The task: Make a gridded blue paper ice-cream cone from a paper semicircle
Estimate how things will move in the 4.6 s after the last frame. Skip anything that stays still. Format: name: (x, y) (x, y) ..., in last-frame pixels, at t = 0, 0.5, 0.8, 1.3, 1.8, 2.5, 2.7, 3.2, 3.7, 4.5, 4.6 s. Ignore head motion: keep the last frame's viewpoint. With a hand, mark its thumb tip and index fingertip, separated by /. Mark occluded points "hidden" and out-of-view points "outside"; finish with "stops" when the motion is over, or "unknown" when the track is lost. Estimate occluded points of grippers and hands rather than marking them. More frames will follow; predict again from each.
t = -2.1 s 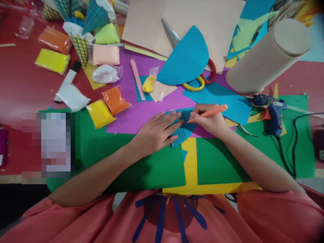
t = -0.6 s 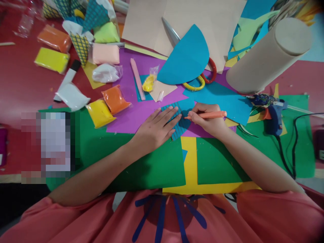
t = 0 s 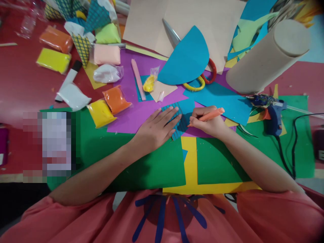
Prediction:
orange marker pen: (207, 117) (212, 113) (205, 121) (217, 110) (210, 113) (209, 113) (211, 110) (210, 112) (208, 111) (210, 112) (212, 113)
blue paper semicircle with drawn lines: (177, 120) (177, 120) (177, 120) (182, 127) (183, 133) (183, 133) (183, 133) (181, 127) stops
left hand: (174, 129)/(181, 117) (173, 130)/(182, 116) (173, 130)/(182, 116) (177, 136)/(184, 125) (180, 144)/(187, 131) (181, 144)/(187, 131) (180, 144)/(187, 131) (179, 139)/(185, 125) stops
right hand: (190, 118)/(201, 124) (192, 117)/(199, 124) (186, 123)/(197, 129) (197, 103)/(197, 114) (188, 109)/(194, 119) (189, 110)/(198, 120) (189, 111)/(196, 121) (189, 107)/(192, 114) (188, 110)/(195, 118) stops

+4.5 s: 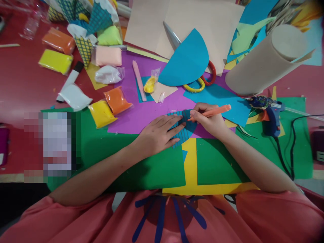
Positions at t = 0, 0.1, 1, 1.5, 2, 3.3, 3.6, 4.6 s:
left hand: (179, 139)/(184, 125) (178, 138)/(184, 124) (177, 134)/(182, 120) (177, 134)/(181, 118) (176, 133)/(182, 120) (179, 141)/(185, 128) stops
right hand: (189, 111)/(196, 120) (190, 109)/(195, 120) (189, 111)/(196, 119) (191, 111)/(196, 120) (190, 115)/(198, 123) (196, 105)/(193, 115) (190, 107)/(195, 116) (186, 112)/(195, 121)

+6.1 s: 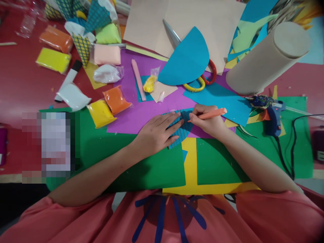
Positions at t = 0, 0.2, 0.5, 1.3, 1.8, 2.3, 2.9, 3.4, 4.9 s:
orange marker pen: (208, 115) (207, 116) (212, 115) (207, 118) (218, 111) (212, 112) (206, 111) stops
right hand: (189, 114)/(197, 121) (189, 117)/(198, 123) (190, 112)/(198, 120) (189, 120)/(200, 124) (196, 105)/(199, 116) (188, 107)/(193, 112) (186, 108)/(192, 115) (188, 111)/(197, 117) (187, 112)/(200, 121)

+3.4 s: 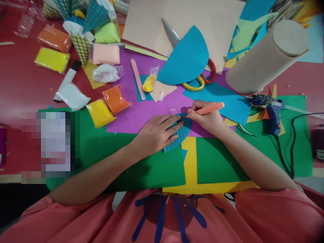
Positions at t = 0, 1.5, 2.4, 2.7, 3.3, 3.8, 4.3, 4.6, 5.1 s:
orange marker pen: (206, 110) (207, 110) (205, 113) (216, 106) (206, 108) (205, 109) (205, 109) (204, 110) (202, 113)
right hand: (188, 110)/(197, 116) (187, 112)/(199, 120) (187, 117)/(199, 123) (195, 101)/(194, 113) (185, 107)/(194, 114) (187, 109)/(197, 115) (189, 112)/(198, 117) (189, 114)/(198, 118) (189, 118)/(201, 121)

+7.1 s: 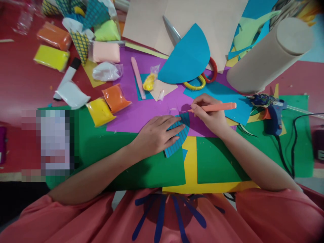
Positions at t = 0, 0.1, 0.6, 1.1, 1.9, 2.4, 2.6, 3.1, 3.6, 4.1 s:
orange marker pen: (213, 108) (210, 108) (207, 109) (207, 107) (212, 104) (209, 107) (209, 106) (212, 104) (216, 103) (204, 114)
blue paper semicircle with drawn lines: (176, 134) (176, 134) (177, 135) (177, 135) (177, 135) (177, 135) (177, 135) (177, 135) (180, 131) (182, 126)
left hand: (178, 136)/(184, 127) (178, 136)/(184, 127) (179, 137)/(185, 127) (178, 137)/(185, 127) (179, 137)/(184, 127) (179, 137)/(184, 127) (179, 137)/(185, 127) (179, 137)/(185, 127) (174, 129)/(179, 118) (178, 136)/(183, 125)
right hand: (190, 105)/(194, 111) (189, 106)/(193, 112) (187, 108)/(194, 116) (189, 109)/(197, 117) (192, 105)/(199, 115) (188, 104)/(193, 114) (189, 105)/(196, 114) (191, 103)/(199, 113) (195, 98)/(193, 102) (190, 110)/(182, 102)

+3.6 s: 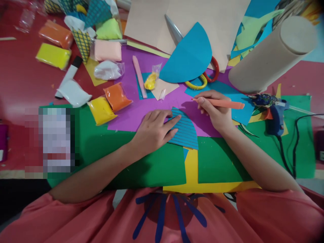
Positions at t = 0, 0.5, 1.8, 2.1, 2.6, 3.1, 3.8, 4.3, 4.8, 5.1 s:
orange marker pen: (218, 103) (206, 113) (221, 105) (211, 108) (208, 109) (207, 109) (210, 110) (208, 111) (208, 113) (211, 110)
blue paper semicircle with drawn lines: (181, 130) (183, 125) (172, 118) (172, 124) (172, 124) (172, 124) (172, 124) (171, 120) stops
left hand: (175, 128)/(180, 118) (179, 135)/(184, 124) (176, 131)/(181, 120) (177, 132)/(183, 121) (176, 132)/(184, 122) (176, 132)/(184, 122) (176, 132)/(184, 122) (176, 128)/(183, 113) stops
right hand: (197, 97)/(195, 101) (191, 109)/(183, 101) (215, 92)/(201, 102) (197, 102)/(199, 109) (192, 103)/(197, 111) (192, 103)/(196, 111) (192, 104)/(199, 115) (191, 106)/(197, 115) (190, 109)/(198, 119) (196, 105)/(200, 115)

